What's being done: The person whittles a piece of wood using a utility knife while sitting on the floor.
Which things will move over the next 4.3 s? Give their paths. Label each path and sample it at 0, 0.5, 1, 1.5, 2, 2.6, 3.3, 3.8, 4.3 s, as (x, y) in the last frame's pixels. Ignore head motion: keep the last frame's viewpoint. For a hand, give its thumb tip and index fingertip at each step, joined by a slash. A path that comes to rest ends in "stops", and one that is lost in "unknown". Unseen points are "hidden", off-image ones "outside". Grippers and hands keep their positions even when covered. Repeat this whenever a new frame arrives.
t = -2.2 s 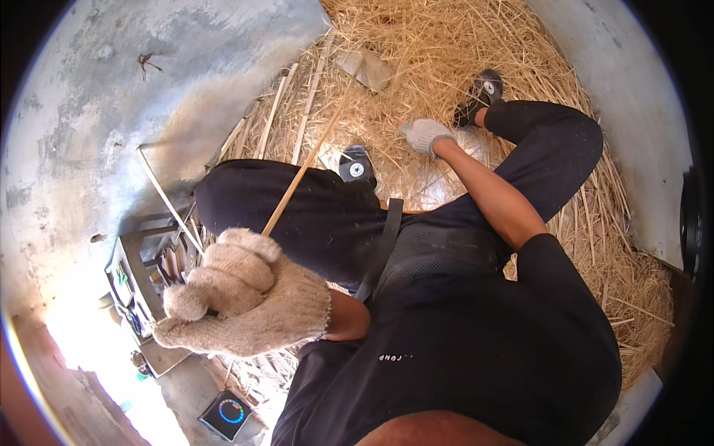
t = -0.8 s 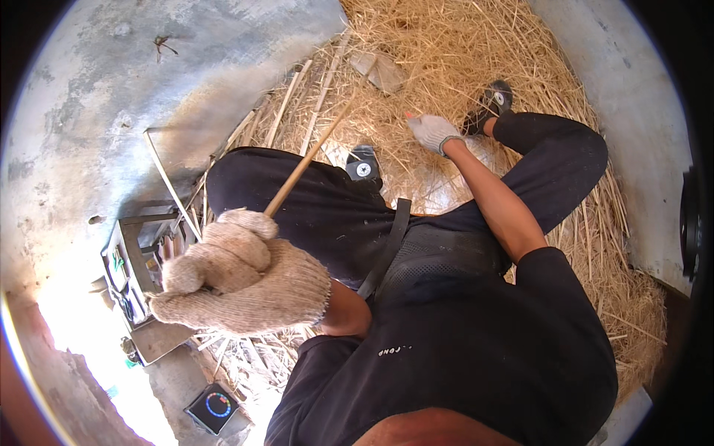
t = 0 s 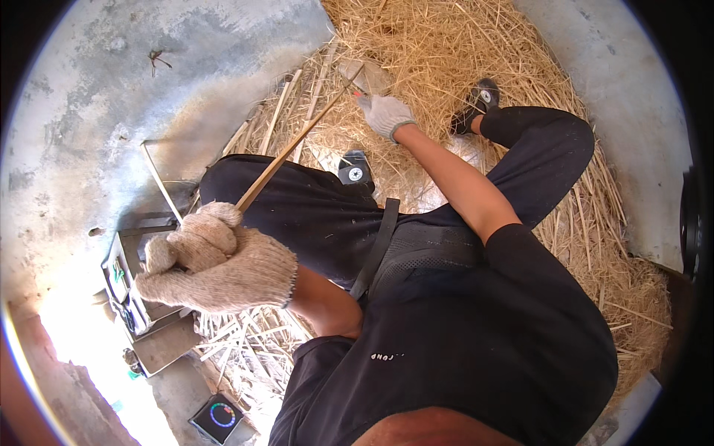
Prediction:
red utility knife: (359, 95) (350, 86) (391, 63) (402, 127) (359, 71) (351, 93) (385, 118) (320, 169) (396, 113)
thin bamboo strip: (283, 157) (291, 153) (298, 144) (290, 143) (286, 160) (286, 152) (287, 151) (302, 131) (274, 159)
left hand: (143, 288)/(167, 249) (146, 294)/(163, 239) (144, 285)/(161, 236) (139, 281)/(164, 240) (149, 293)/(186, 255) (148, 293)/(172, 240) (152, 263)/(203, 266) (152, 310)/(221, 249) (130, 262)/(192, 232)
right hand: (356, 97)/(374, 109) (352, 96)/(358, 96) (390, 65)/(381, 81) (399, 131)/(411, 149) (362, 86)/(365, 75) (355, 108)/(363, 109) (393, 129)/(389, 121) (335, 194)/(348, 179) (399, 126)/(401, 125)

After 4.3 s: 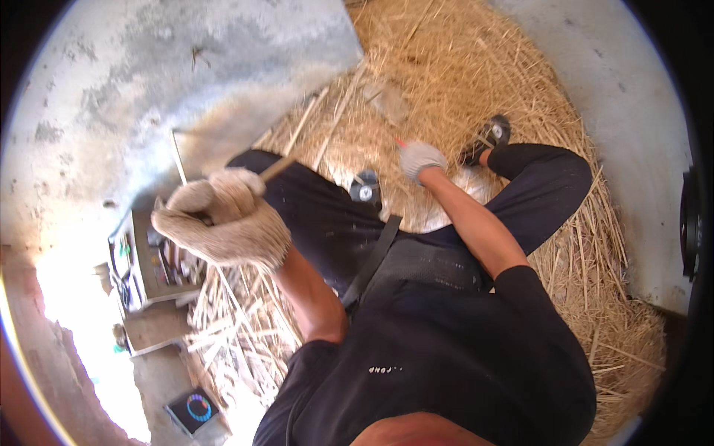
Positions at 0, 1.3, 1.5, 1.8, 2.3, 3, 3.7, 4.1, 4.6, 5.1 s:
red utility knife: (400, 144) (407, 145) (350, 137) (327, 180) (338, 160) (325, 183) (337, 151) (336, 147) (392, 116) (339, 157)
thin bamboo strip: (284, 164) (303, 146) (302, 146) (301, 149) (283, 168) (288, 154) (305, 147) (298, 150) (292, 153) (279, 163)
left hand: (156, 225)/(213, 208) (165, 246)/(222, 230) (173, 254)/(252, 237) (182, 254)/(251, 240) (164, 252)/(219, 239) (165, 248)/(209, 206) (188, 257)/(226, 206) (188, 248)/(234, 209) (175, 233)/(202, 183) (142, 229)/(167, 194)
right hand: (402, 155)/(405, 155) (407, 148)/(419, 155) (362, 152)/(363, 147) (337, 199)/(340, 184) (344, 170)/(354, 165) (335, 204)/(334, 193) (344, 171)/(352, 170) (343, 164)/(358, 166) (393, 123)/(401, 125) (343, 167)/(352, 169)

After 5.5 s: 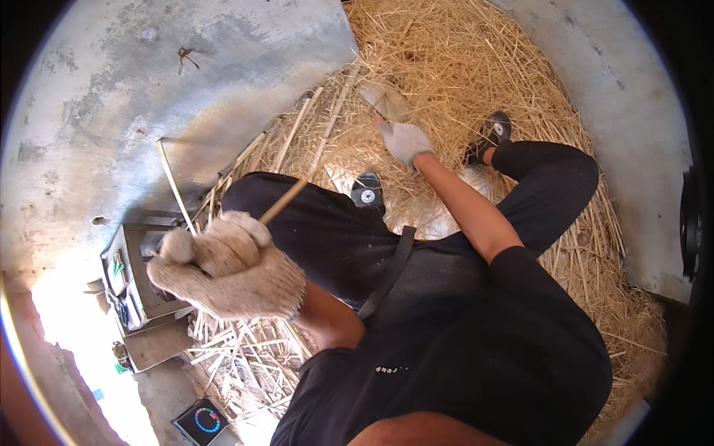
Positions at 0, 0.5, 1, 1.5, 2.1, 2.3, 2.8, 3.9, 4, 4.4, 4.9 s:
red utility knife: (379, 117) (385, 95) (400, 89) (352, 159) (399, 133) (391, 114) (351, 144) (364, 141) (362, 146) (465, 150) (364, 137)
thin bamboo strip: (297, 187) (307, 163) (302, 170) (325, 170) (337, 173) (318, 174) (321, 161) (349, 146) (348, 146) (346, 129) (327, 147)
left hand: (152, 272)/(182, 234) (149, 245)/(164, 208) (145, 254)/(178, 220) (173, 264)/(256, 245) (214, 263)/(277, 242) (184, 227)/(222, 188) (206, 228)/(243, 214) (105, 200)/(208, 207) (107, 192)/(206, 201) (81, 197)/(160, 192) (94, 206)/(147, 235)
right hand: (380, 123)/(392, 130) (388, 107)/(394, 119) (401, 93)/(392, 113) (362, 173)/(367, 173) (396, 135)/(409, 144) (398, 124)/(402, 131) (355, 154)/(368, 152) (372, 157)/(380, 152) (370, 161)/(379, 157) (440, 150)/(445, 153) (369, 149)/(380, 151)

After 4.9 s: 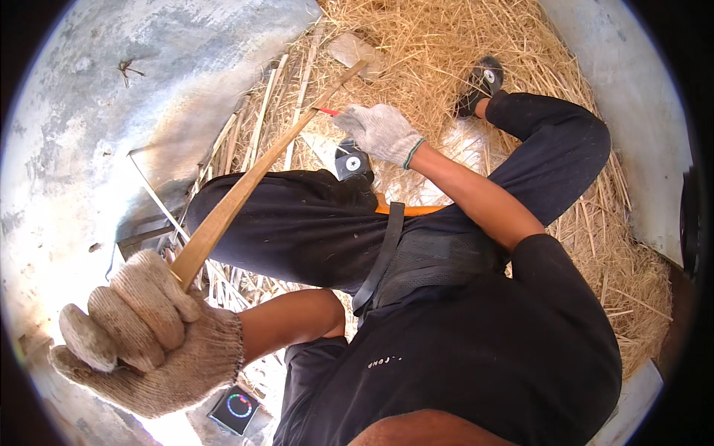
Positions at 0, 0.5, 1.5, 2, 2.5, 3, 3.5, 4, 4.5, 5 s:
red utility knife: (329, 111) (414, 115) (344, 102) (370, 74) (357, 77) (322, 87) (370, 80) (310, 138) (369, 87) (432, 117)
thin bamboo strip: (257, 173) (254, 184) (260, 192) (261, 213) (267, 199) (240, 189) (251, 211) (241, 241) (255, 220) (286, 218)
left hand: (62, 349)/(107, 361) (71, 359)/(105, 353) (112, 443)/(192, 410) (126, 419)/(161, 382) (128, 436)/(175, 403) (118, 397)/(109, 376) (141, 419)/(167, 405) (149, 413)/(192, 404) (165, 415)/(203, 392) (185, 434)/(233, 407)
right hand: (336, 124)/(351, 122) (405, 111)/(420, 121) (345, 110)/(366, 110) (374, 72)/(373, 100) (363, 93)/(364, 104) (333, 108)/(342, 102) (374, 86)/(380, 97) (331, 145)/(336, 132) (381, 94)/(385, 116) (422, 109)/(436, 116)

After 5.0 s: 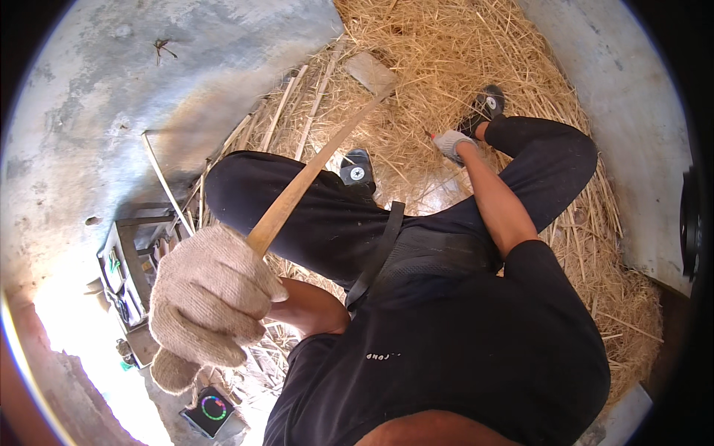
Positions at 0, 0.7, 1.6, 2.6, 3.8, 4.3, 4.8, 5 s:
red utility knife: (432, 137) (391, 123) (344, 203) (428, 133) (434, 154) (360, 113) (288, 87) (321, 52)
thin bamboo strip: (312, 169) (294, 180) (313, 181) (245, 166) hidden hidden hidden hidden
wider bamboo strip with a node: (318, 98) (318, 98) (318, 98) (318, 98) (318, 98) (249, 116) (256, 106) (256, 50)
left hand: (168, 376)/(228, 350) (135, 338)/(208, 325) (184, 383)/(257, 346) (90, 357)/(143, 347) (301, 183)/(287, 179) (224, 157)/(222, 145) (193, 98)/(202, 59) unknown
right hand: (423, 129)/(435, 137) (392, 137)/(401, 138) (359, 226)/(372, 214) (434, 146)/(444, 151) (438, 162)/(447, 171) (355, 130)/(364, 127) (294, 100)/(304, 93) (320, 75)/(335, 68)

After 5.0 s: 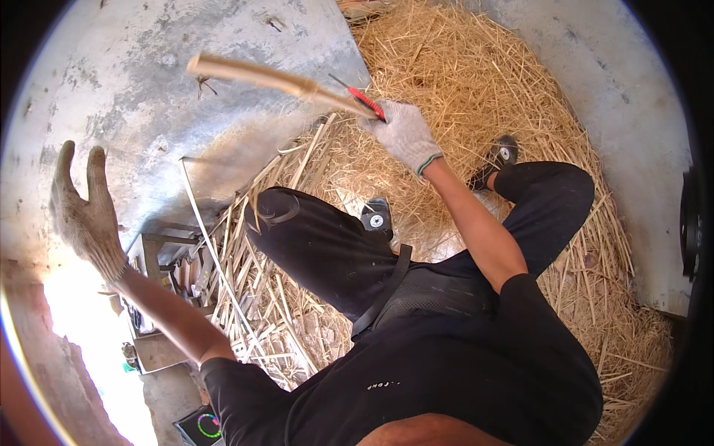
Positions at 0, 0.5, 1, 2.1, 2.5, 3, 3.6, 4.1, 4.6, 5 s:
red utility knife: (364, 100) (376, 75) (446, 122) (383, 177) (412, 163) (413, 172) (410, 169) (415, 164) (409, 158) (381, 178)
wider bamboo strip with a node: (307, 89) (331, 80) (306, 128) (371, 151) (374, 149) (366, 153) (361, 157) (373, 153) (375, 157) (368, 152)
left hand: (105, 144)/(83, 136) (201, 2)/outside (169, 89)/(175, 89) (220, 167)/(288, 204) (216, 192)/(279, 221) (215, 208)/(269, 234) (221, 202)/(270, 234) (280, 219)/(333, 221) (292, 223)/(332, 222) (266, 209)/(310, 219)
right hand: (361, 122)/(375, 117) (380, 99)/(396, 89) (446, 141)/(442, 146) (390, 190)/(395, 184) (414, 176)/(422, 181) (411, 183)/(416, 185) (411, 178)/(417, 186) (416, 188)/(422, 181) (412, 176)/(421, 178) (388, 191)/(393, 182)

